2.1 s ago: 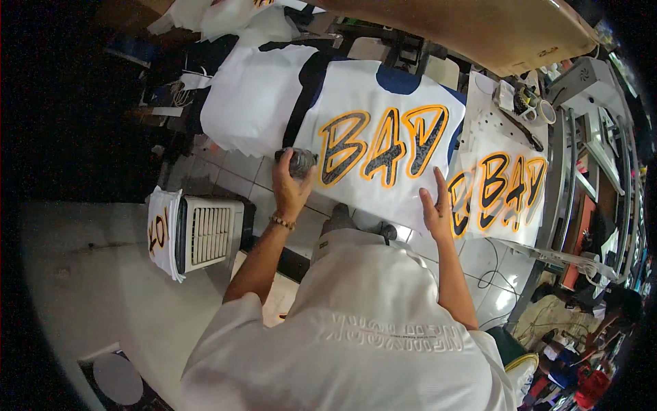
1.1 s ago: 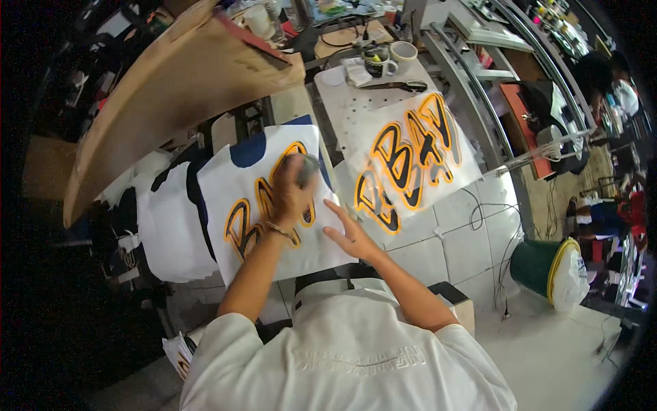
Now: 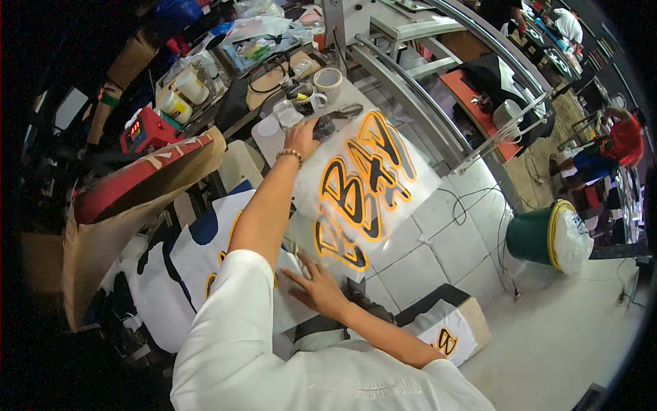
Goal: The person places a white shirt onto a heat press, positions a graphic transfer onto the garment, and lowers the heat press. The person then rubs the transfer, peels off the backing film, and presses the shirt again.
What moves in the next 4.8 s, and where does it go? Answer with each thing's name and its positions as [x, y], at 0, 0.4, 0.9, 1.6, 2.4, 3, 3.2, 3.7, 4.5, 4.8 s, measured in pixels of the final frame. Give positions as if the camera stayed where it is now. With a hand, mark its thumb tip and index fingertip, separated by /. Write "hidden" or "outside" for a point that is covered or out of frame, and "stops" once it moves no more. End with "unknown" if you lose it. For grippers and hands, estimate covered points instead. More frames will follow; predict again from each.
left hand: [317, 141]/[316, 117] [239, 268]/[219, 254] [222, 272]/[197, 262] [239, 256]/[215, 237] [264, 226]/[242, 203] [245, 203]/[244, 194] [245, 202]/[244, 193] [244, 203]/[244, 194] [247, 204]/[245, 199] [247, 219]/[247, 218]
right hand: [293, 289]/[283, 266] [265, 277]/[254, 253] [241, 284]/[233, 255] [254, 283]/[250, 253] [283, 280]/[281, 254] [265, 204]/[256, 191] [265, 196]/[256, 185] [263, 198]/[256, 186] stops

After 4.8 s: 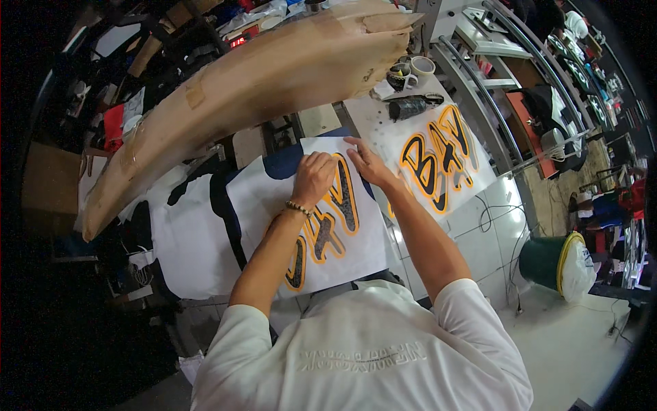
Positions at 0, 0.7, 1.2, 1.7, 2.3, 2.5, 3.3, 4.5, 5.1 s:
translucent transfer backing film: [316, 216] [316, 216] [316, 216] [316, 216] [313, 220] [312, 222] [309, 212] [299, 206] [206, 218]
left hand: [335, 163]/[336, 161] [328, 213]/[328, 214] [320, 243]/[320, 242] [323, 241]/[317, 229] [373, 256]/[366, 246] [373, 241]/[365, 237] [320, 209]/[313, 213] [228, 170]/[226, 173] [165, 210]/[161, 206]
right hand: [350, 150]/[348, 139] [350, 148]/[349, 136] [352, 147]/[349, 135] [365, 170]/[365, 155] [385, 230]/[391, 233] [378, 227]/[379, 230] [359, 241]/[363, 226] [357, 246]/[358, 223] [357, 247]/[359, 223]

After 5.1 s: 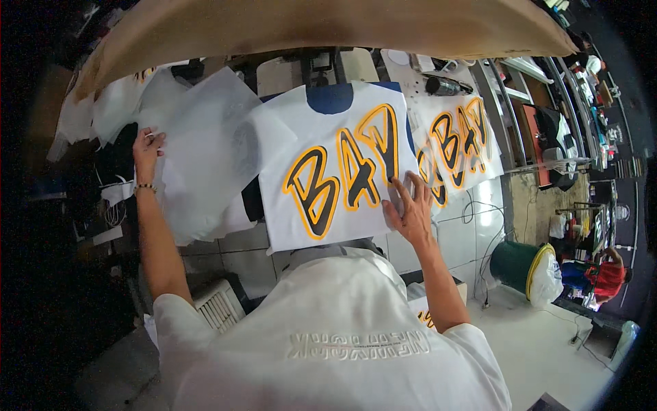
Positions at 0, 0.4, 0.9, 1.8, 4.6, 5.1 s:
translucent transfer backing film: [205, 149] [192, 159] [163, 152] [122, 114] stops
white shirt with navy trim: [339, 166] [339, 166] [339, 166] [336, 164] [343, 174] [337, 180]
left hand: [162, 131]/[157, 127] [135, 145]/[131, 144] [119, 173]/[116, 175] [263, 111]/[255, 102] unknown
right hand: [387, 201]/[396, 177] [348, 200]/[355, 168] [345, 201]/[354, 168] [399, 91]/[403, 84] [400, 105]/[400, 102] [396, 78]/[396, 77]

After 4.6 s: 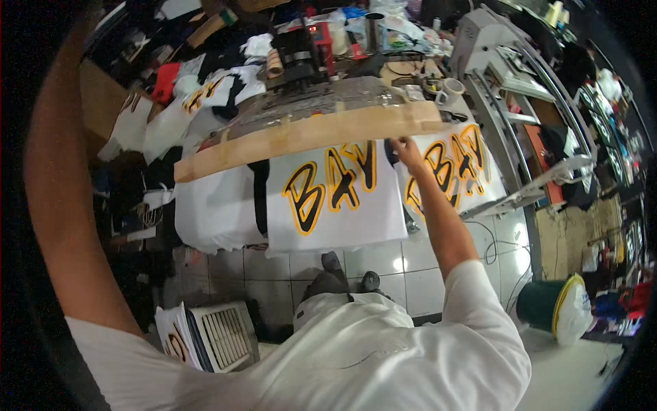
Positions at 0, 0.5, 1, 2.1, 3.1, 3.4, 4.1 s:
white shirt with navy trim: [335, 193] [332, 200] [333, 222] stops
heat press upper platen with handle: hidden hidden [318, 156] [329, 176] [329, 176] [328, 176] [319, 157]
right hand: [391, 137]/[393, 135] [390, 115]/[391, 115] [412, 109]/[415, 108] [313, 256]/[319, 230] [301, 278]/[328, 260] [301, 278]/[327, 258] [139, 17]/outside

